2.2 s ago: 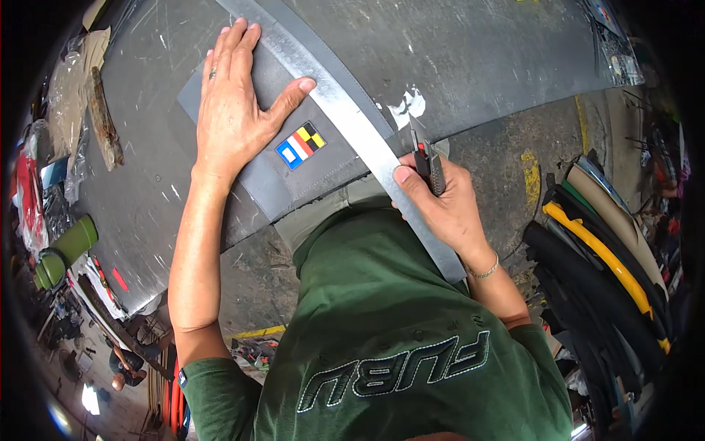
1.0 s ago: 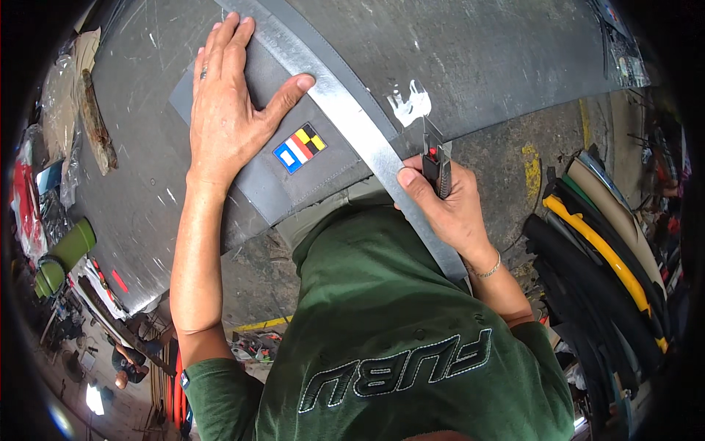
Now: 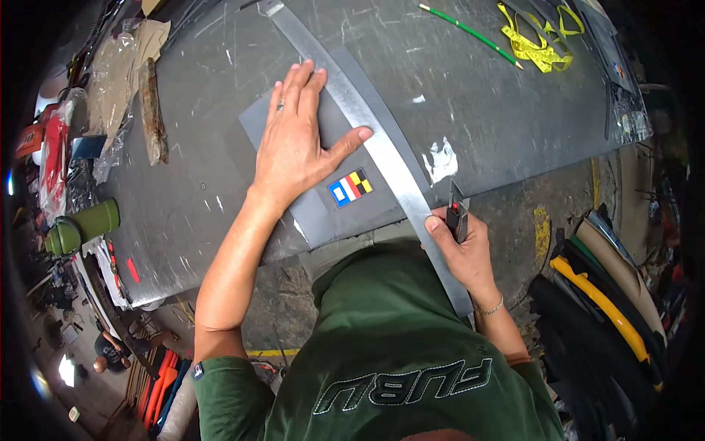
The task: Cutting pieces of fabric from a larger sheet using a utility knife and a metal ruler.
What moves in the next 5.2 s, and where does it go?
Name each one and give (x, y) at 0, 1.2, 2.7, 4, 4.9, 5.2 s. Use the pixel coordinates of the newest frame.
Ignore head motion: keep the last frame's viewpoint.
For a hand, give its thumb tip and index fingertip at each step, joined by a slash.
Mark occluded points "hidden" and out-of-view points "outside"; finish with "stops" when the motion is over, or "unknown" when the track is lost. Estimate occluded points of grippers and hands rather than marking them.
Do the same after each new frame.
long metal ruler: (381, 149) (390, 164) (383, 151) (389, 151) (389, 157) (390, 157)
black and red utility knife: (457, 215) (453, 215) (458, 216) (455, 202) (450, 196) (449, 196)
right hand: (431, 220)/(433, 221) (426, 220)/(429, 220) (431, 223)/(433, 226) (430, 210)/(431, 208) stops

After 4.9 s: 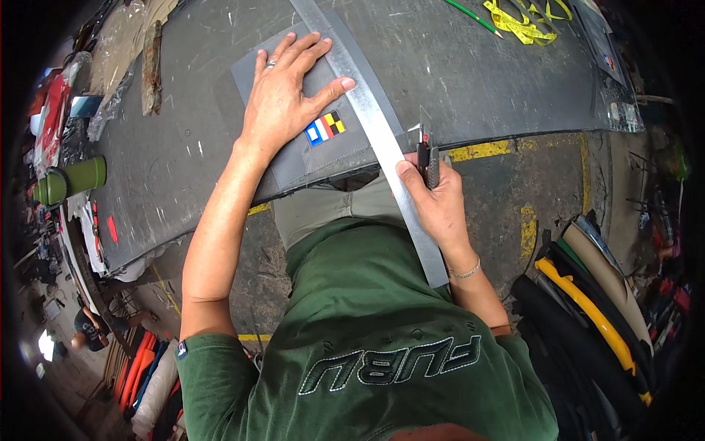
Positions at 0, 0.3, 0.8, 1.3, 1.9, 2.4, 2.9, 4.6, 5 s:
black and red utility knife: (427, 154) (427, 154) (426, 151) (424, 150) (426, 153) (426, 155) (427, 155) (472, 158) (481, 162)
right hand: (403, 162)/(403, 166) (401, 163)/(402, 167) (400, 160)/(402, 162) (400, 157)/(401, 157) (400, 161)/(402, 160) (401, 161)/(403, 161) (401, 162)/(402, 162) (470, 145)/(449, 148) (477, 152)/(472, 157)

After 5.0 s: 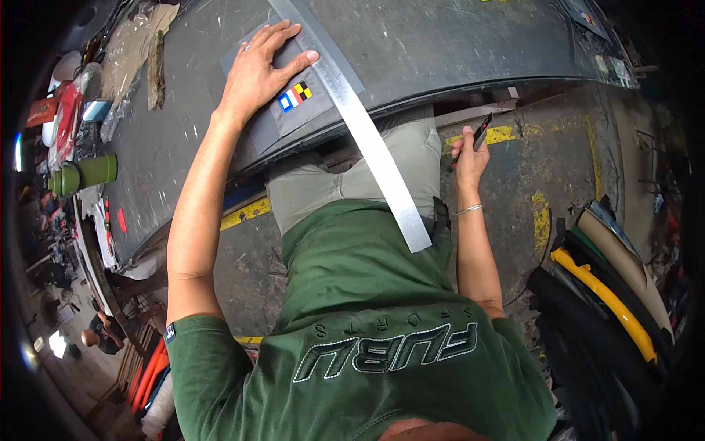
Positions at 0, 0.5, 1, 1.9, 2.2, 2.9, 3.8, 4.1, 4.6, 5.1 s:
long metal ruler: (340, 90) (343, 91) (342, 88) (347, 85) (346, 89) (343, 88) (302, 69) (341, 86) (366, 98) (345, 89)
black and red utility knife: (475, 138) (468, 145) (406, 120) (333, 29) (328, 27) (328, 29) (327, 41) (354, 67) (377, 96) (458, 77)
left hand: (319, 61)/(300, 26) (321, 63)/(301, 26) (323, 64)/(302, 30) (343, 74)/(309, 24) (347, 80)/(310, 26) (348, 77)/(311, 28) (317, 67)/(285, 14) (341, 70)/(305, 25) (352, 82)/(319, 28) (342, 66)/(305, 18)
right hand: (469, 127)/(465, 133) (454, 139)/(448, 147) (387, 124)/(382, 133) (356, 50)/(340, 15) (350, 42)/(334, 13) (351, 45)/(333, 17) (354, 57)/(329, 31) (383, 91)/(355, 52) (406, 126)/(379, 78) (482, 101)/(467, 65)

